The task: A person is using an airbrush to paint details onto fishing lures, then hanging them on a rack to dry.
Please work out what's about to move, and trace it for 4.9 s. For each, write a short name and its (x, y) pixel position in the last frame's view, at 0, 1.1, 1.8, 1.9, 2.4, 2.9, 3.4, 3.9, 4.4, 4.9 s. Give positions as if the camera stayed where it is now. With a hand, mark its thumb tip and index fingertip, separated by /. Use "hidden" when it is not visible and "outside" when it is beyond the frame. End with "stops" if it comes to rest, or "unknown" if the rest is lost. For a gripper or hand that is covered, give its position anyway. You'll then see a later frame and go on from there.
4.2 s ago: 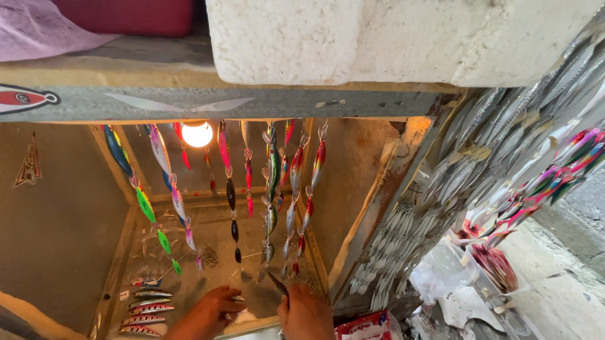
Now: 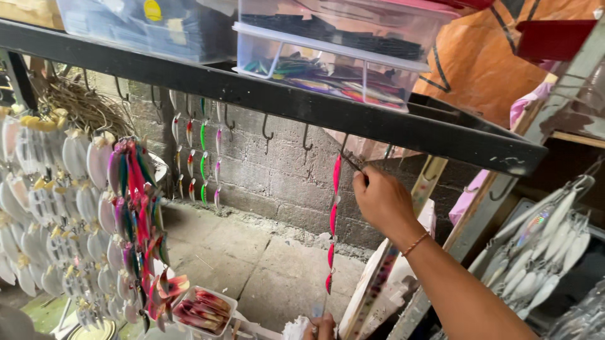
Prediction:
string of pink spotted lures: (333, 227) (375, 230) (361, 239) stops
dark metal tweezers: (354, 165) (406, 180) (383, 297) (376, 305) (361, 304) (340, 301) (341, 329) (337, 331) stops
small thin brush: (322, 310) hidden (331, 223) (311, 282) outside outside stops
left hand: (325, 326)/(334, 325) (405, 140)/(402, 147) (353, 217)/(350, 228) (331, 274)/(326, 280) outside outside outside outside stops
right hand: (359, 175)/(367, 195) (411, 194)/(415, 205) (365, 294)/(372, 313) (359, 306)/(360, 322) (356, 318)/(355, 310) (342, 317)/(345, 298) outside/(342, 323) outside/(338, 326) stops

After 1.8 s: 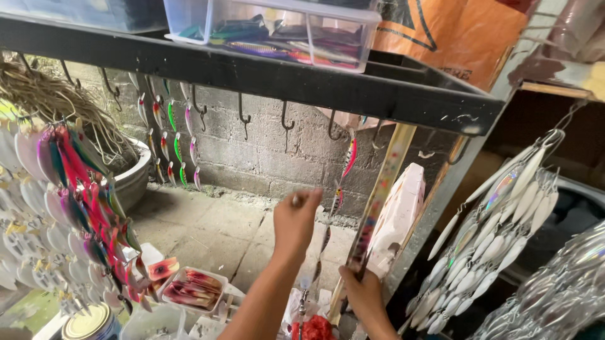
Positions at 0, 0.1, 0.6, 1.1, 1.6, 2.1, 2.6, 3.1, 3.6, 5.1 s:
dark metal tweezers: (360, 268) (355, 276) (341, 276) (321, 274) (322, 300) (318, 303) stops
small thin brush: (298, 199) (285, 259) (299, 322) (296, 325) (297, 324) (296, 326) stops
left hand: (320, 191)/(317, 204) (305, 250)/(301, 256) (295, 330)/(301, 320) (292, 329)/(297, 321) (302, 328)/(304, 328) (307, 331)/(298, 332) (308, 328)/(298, 329) (309, 328)/(300, 330) stops
right hand: (342, 266)/(349, 284) (338, 278)/(339, 293) (336, 289)/(336, 282) (323, 289)/(326, 270) (322, 312)/(324, 294) (320, 316)/(320, 298) stops

